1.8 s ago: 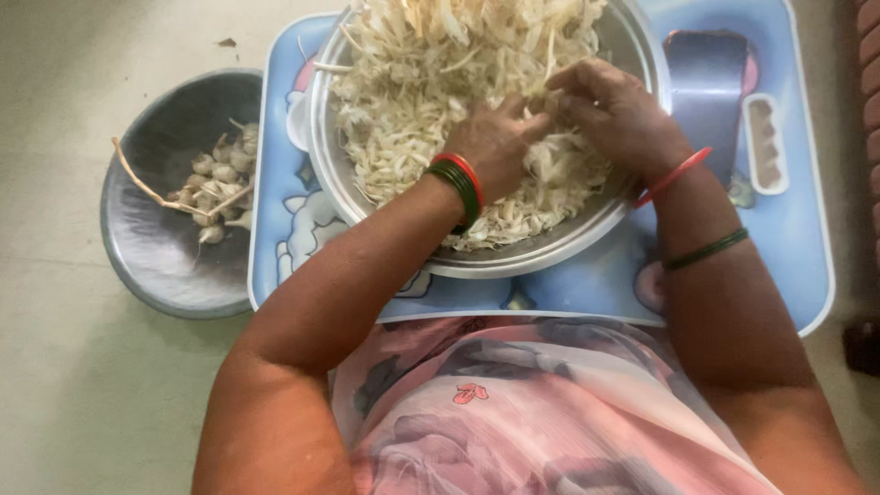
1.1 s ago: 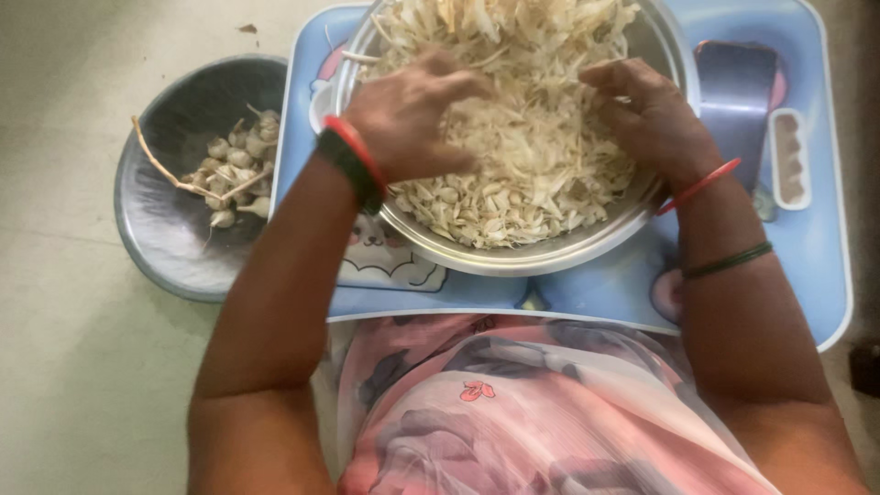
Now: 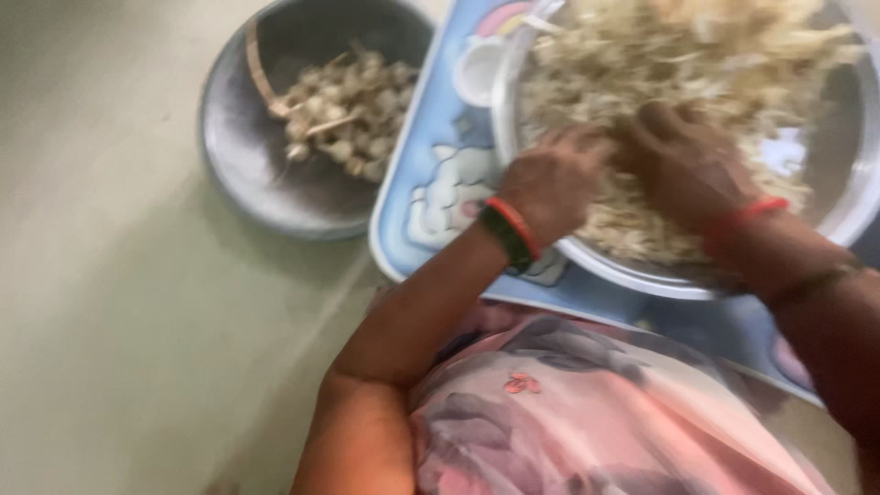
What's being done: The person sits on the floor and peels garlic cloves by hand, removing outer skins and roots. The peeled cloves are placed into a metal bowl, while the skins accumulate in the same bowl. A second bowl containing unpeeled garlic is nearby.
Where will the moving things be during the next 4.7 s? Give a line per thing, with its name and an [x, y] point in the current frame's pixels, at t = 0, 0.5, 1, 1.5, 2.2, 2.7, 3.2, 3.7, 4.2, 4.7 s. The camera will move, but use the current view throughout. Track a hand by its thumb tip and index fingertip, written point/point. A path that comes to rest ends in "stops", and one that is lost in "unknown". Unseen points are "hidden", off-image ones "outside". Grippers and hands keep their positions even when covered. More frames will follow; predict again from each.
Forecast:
grey metal basin: [319, 117] [319, 117] [319, 117] [319, 117] [364, 140] [353, 171] [333, 188] stops
garlic bulb with long dry stalk: [289, 118] [289, 118] [289, 118] [289, 118] [289, 118] [289, 118] [299, 160] [390, 132] [429, 115] [418, 134]
left hand: [588, 179]/[605, 147] [583, 147]/[596, 112] [594, 207]/[639, 121] [590, 154]/[597, 144] [325, 195]/[278, 183] [301, 260]/[265, 259] [373, 169]/[340, 155] [335, 101]/[331, 93] [436, 215]/[427, 160] [456, 220]/[455, 193]
right hand: [626, 167]/[612, 135] [657, 147]/[668, 119] [670, 208]/[655, 122] [621, 186]/[619, 151] [415, 134]/[394, 118] [456, 122]/[435, 111] [438, 130]/[419, 119] [421, 142]/[426, 131] [435, 98]/[435, 99] [425, 141]/[442, 141]

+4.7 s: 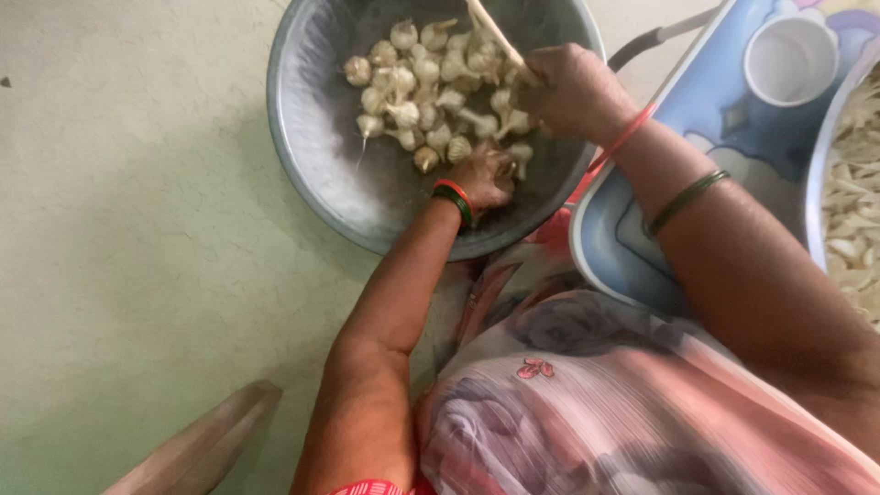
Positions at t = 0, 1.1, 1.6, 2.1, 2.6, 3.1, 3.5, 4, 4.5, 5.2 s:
garlic bulb with long dry stalk: [539, 88] [714, 95] outside outside [878, 173] outside outside outside outside outside
white garlic bulb with short stem: [503, 170] [743, 113] outside stops
ribbed yellowish garlic bulb: hidden [692, 22] [808, 107] stops
left hand: [505, 190]/[509, 161] [623, 27]/outside [817, 34]/[873, 5] [740, 121]/[785, 93] [817, 142]/[837, 145] outside [863, 115]/[817, 134] outside outside outside
right hand: [513, 97]/[529, 101] [704, 45]/outside outside outside [878, 167]/outside outside outside outside outside outside

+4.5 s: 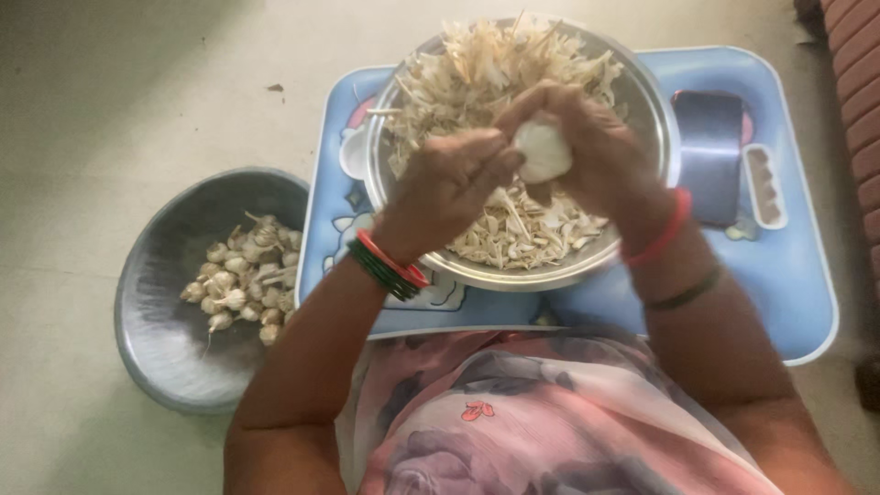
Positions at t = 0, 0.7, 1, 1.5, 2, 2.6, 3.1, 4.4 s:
garlic bulb with long dry stalk: [542, 150] [539, 105] [542, 133] [543, 130] [532, 134] [533, 128] [525, 137] [541, 126]
left hand: [520, 154]/[505, 178] [538, 129]/[525, 82] [540, 133]/[546, 101] [525, 150]/[533, 108] [532, 156]/[526, 116] [532, 146]/[529, 114] [514, 144]/[514, 124] [518, 116]/[513, 119]
right hand: [577, 105]/[518, 134] [546, 122]/[553, 95] [565, 112]/[559, 105] [546, 154]/[548, 114] [530, 160]/[542, 125] [534, 153]/[548, 125] [526, 162]/[538, 136] [550, 141]/[551, 114]

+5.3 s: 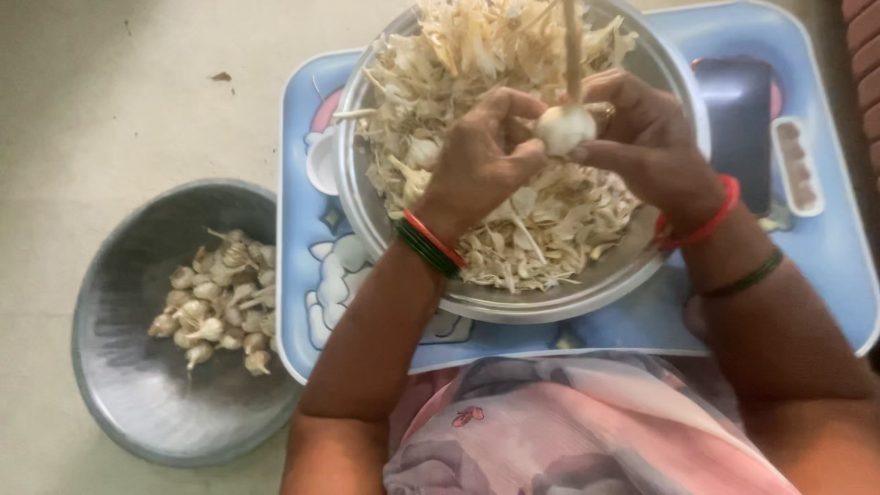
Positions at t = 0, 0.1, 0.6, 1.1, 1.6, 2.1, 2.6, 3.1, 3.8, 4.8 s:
garlic bulb with long dry stalk: [565, 128] [570, 125] [547, 142] [556, 141] [558, 138] [554, 139] [551, 134] [561, 143] [570, 149] [616, 87]
left hand: [535, 145]/[538, 114] [541, 148]/[545, 114] [527, 161]/[528, 132] [538, 144]/[533, 134] [539, 142]/[538, 130] [533, 128]/[527, 138] [528, 117]/[528, 115] [541, 125]/[523, 139] [547, 137]/[544, 141] [502, 105]/[506, 132]
right hand: [576, 149]/[570, 111] [585, 146]/[578, 108] [560, 156]/[550, 125] [557, 161]/[550, 123] [554, 160]/[556, 126] [554, 161]/[555, 126] [572, 145]/[553, 117] [572, 152]/[560, 118] [598, 126]/[560, 109] [617, 87]/[621, 57]

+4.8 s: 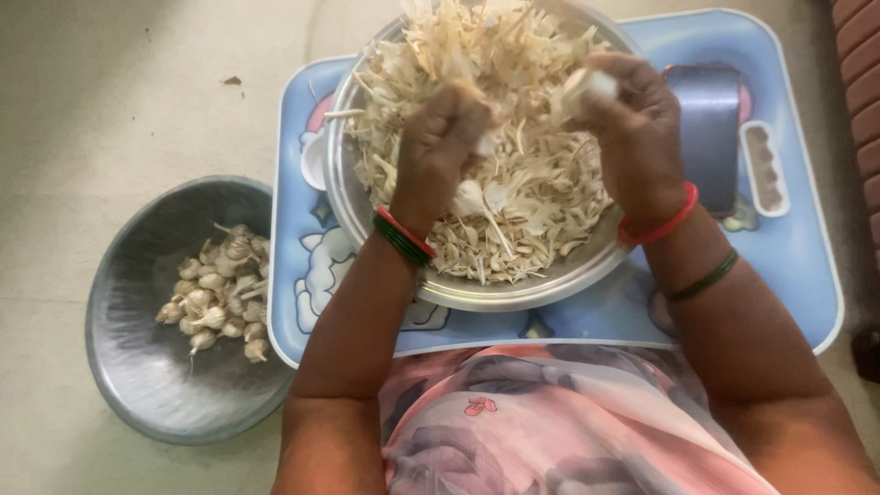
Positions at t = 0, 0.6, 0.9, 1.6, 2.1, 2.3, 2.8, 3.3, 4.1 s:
garlic bulb with long dry stalk: [587, 94] [573, 95] [552, 112] [528, 136] [523, 149] [518, 148] [538, 121] stops
left hand: [474, 107]/[479, 133] [439, 71]/[459, 56] [490, 105]/[508, 89] [513, 145]/[517, 109] [520, 149]/[511, 134] [521, 149]/[513, 129] [516, 132]/[512, 114] [521, 133]/[510, 124] [520, 131]/[511, 134]
right hand: [588, 93]/[592, 64] [586, 107]/[584, 65] [553, 131]/[557, 88] [521, 167]/[528, 121] [506, 172]/[523, 130] [506, 172]/[517, 131] [531, 149]/[552, 107] [541, 147]/[567, 108] [540, 145]/[561, 98]

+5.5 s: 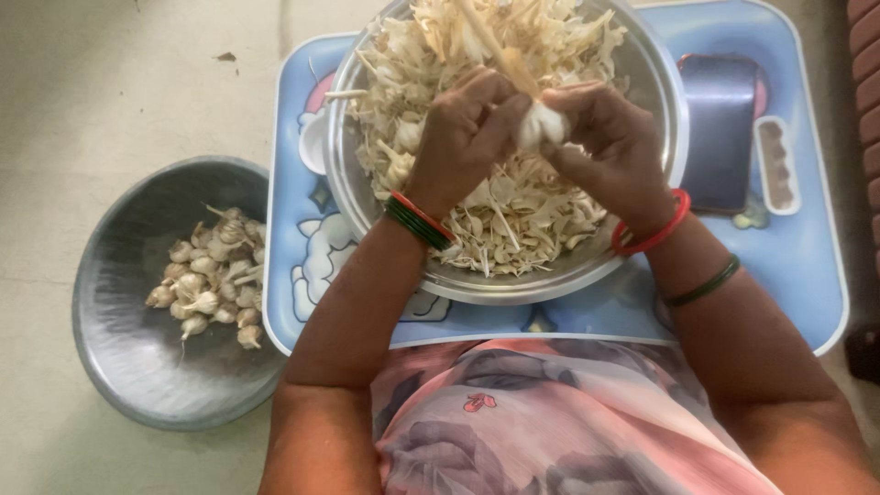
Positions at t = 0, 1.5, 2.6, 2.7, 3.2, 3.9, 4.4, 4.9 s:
garlic bulb with long dry stalk: [539, 124] [541, 119] [548, 103] [549, 103] [549, 107] [549, 120] [547, 122] [540, 133]
left hand: [521, 99]/[517, 115] [521, 129]/[525, 95] [527, 119]/[538, 73] [525, 117]/[536, 73] [541, 123]/[543, 84] [540, 144]/[540, 100] [530, 131]/[537, 102] [525, 143]/[530, 126]
right hand: [546, 144]/[546, 105] [533, 142]/[550, 129] [566, 112]/[556, 83] [565, 113]/[554, 86] [546, 134]/[553, 93] [544, 144]/[560, 104] [539, 145]/[559, 106] [537, 158]/[545, 124]

